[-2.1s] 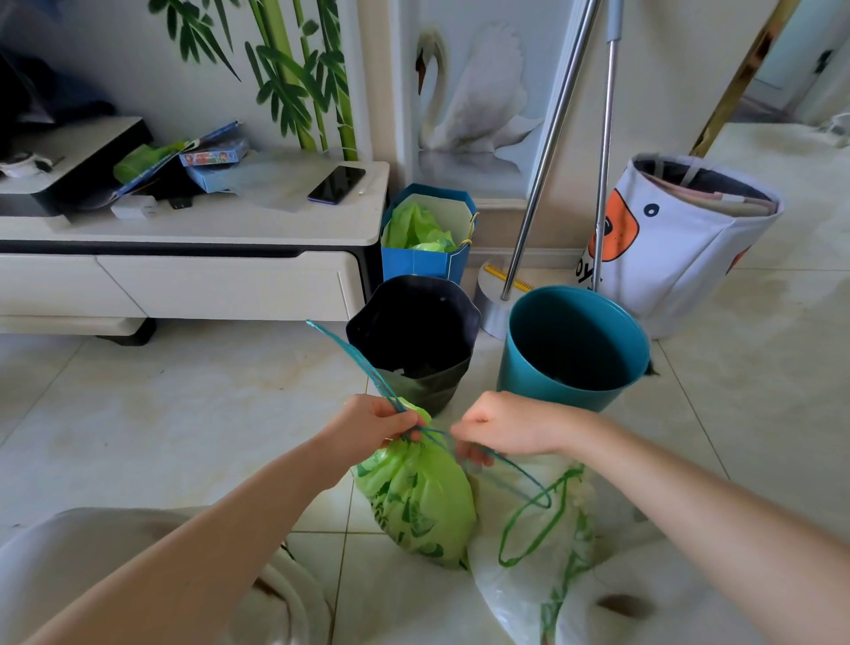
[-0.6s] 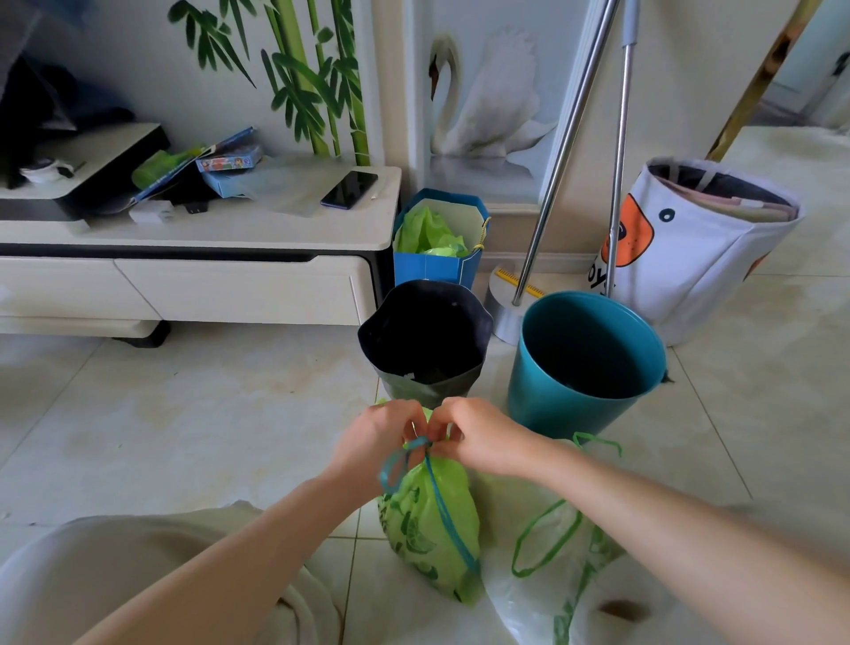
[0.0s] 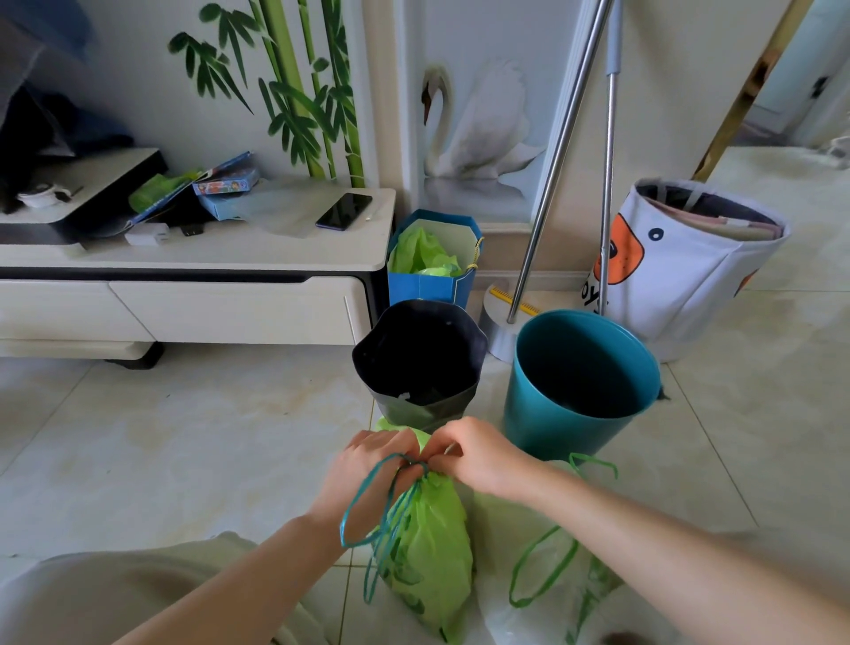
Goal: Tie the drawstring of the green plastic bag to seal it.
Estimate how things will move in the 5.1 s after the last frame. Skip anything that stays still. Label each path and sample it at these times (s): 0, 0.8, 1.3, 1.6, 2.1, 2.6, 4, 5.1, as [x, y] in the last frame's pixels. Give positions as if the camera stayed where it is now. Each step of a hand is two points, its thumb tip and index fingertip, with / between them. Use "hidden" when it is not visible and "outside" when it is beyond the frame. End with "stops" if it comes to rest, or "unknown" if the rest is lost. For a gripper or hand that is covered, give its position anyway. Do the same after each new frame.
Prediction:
green plastic garbage bag: [428, 543] [430, 544] [433, 542] [431, 541] [426, 531] [426, 533] [436, 513] [448, 529]
white plastic garbage bag: [542, 569] [542, 569] [542, 569] [542, 569] [542, 569] [542, 569] [542, 569] [568, 586]
right hand: [427, 458]/[417, 458] [432, 445]/[442, 462] [435, 441]/[467, 449] [444, 454]/[443, 455] [493, 379]/[496, 379] [516, 405]/[516, 410] [496, 401]/[478, 398] [544, 489]/[536, 482]

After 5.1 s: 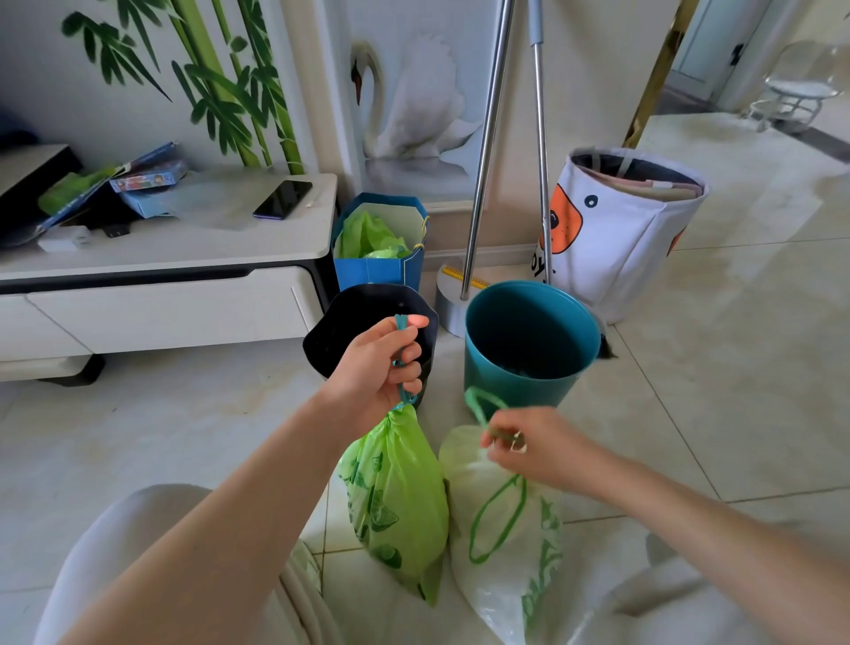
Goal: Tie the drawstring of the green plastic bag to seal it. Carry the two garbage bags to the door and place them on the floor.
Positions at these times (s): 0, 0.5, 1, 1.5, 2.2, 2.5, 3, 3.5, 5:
green plastic garbage bag: [396, 499] [394, 504] [454, 505] [682, 469] outside outside hidden hidden hidden
white plastic garbage bag: [502, 532] [503, 534] [577, 548] [824, 544] outside outside hidden hidden hidden
left hand: [414, 332]/[429, 323] [425, 354]/[436, 356] [549, 319]/[550, 344] [798, 291]/[795, 314] outside outside unknown
right hand: [489, 450]/[482, 444] [494, 467]/[511, 473] [675, 359]/[711, 370] outside outside outside unknown

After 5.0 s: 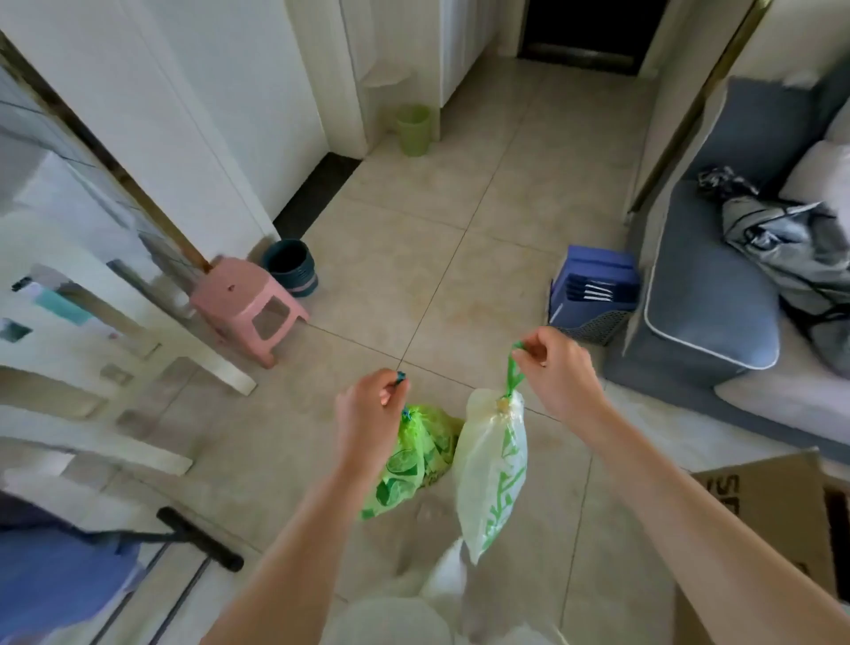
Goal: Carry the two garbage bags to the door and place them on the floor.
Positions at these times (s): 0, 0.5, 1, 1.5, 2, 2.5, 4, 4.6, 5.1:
green plastic garbage bag: [413, 457] [457, 241] [497, 107] [504, 40] outside outside outside outside outside
white plastic garbage bag: [490, 468] [512, 250] [535, 118] [537, 44] outside outside outside outside outside
left hand: [406, 379]/[406, 393] [464, 174]/[464, 189] [495, 70]/[495, 79] [509, 12]/[508, 19] outside outside outside outside outside
right hand: [517, 347]/[521, 350] [549, 175]/[551, 178] [558, 70]/[557, 72] [569, 4]/[568, 8] outside outside outside outside outside

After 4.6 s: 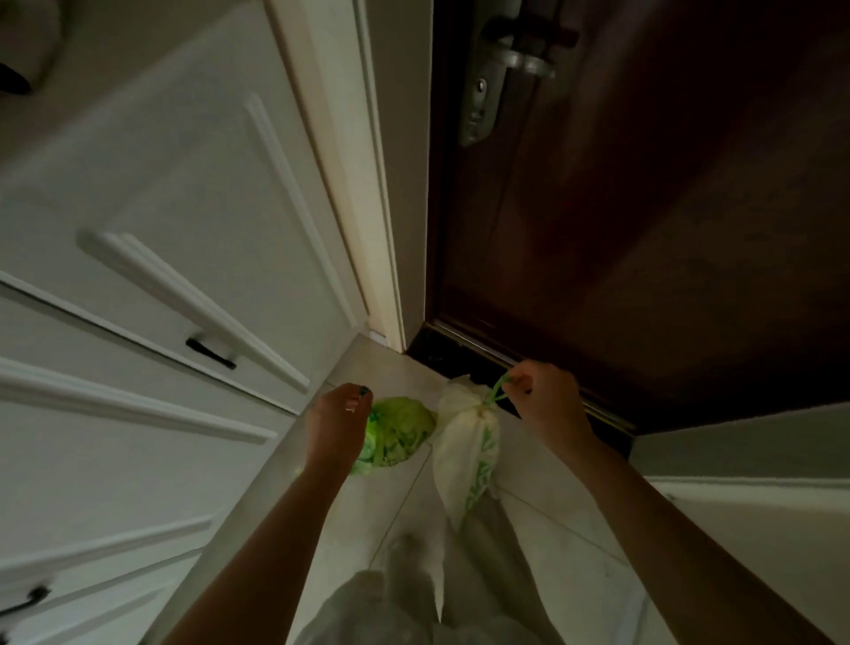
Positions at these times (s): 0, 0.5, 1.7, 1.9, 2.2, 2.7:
green plastic garbage bag: [394, 431] [406, 366] [388, 325] stops
white plastic garbage bag: [465, 450] [473, 366] [426, 325] [425, 320] [423, 327] [423, 330]
left hand: [366, 393]/[368, 394] [367, 349]/[369, 351] [373, 312]/[373, 314] [372, 303]/[373, 306] [375, 315]/[374, 314] [365, 320]/[363, 314]
right hand: [507, 382]/[505, 381] [501, 320]/[500, 319] [441, 283]/[440, 283] [435, 274]/[435, 275] [433, 289]/[432, 290] [439, 293]/[437, 292]

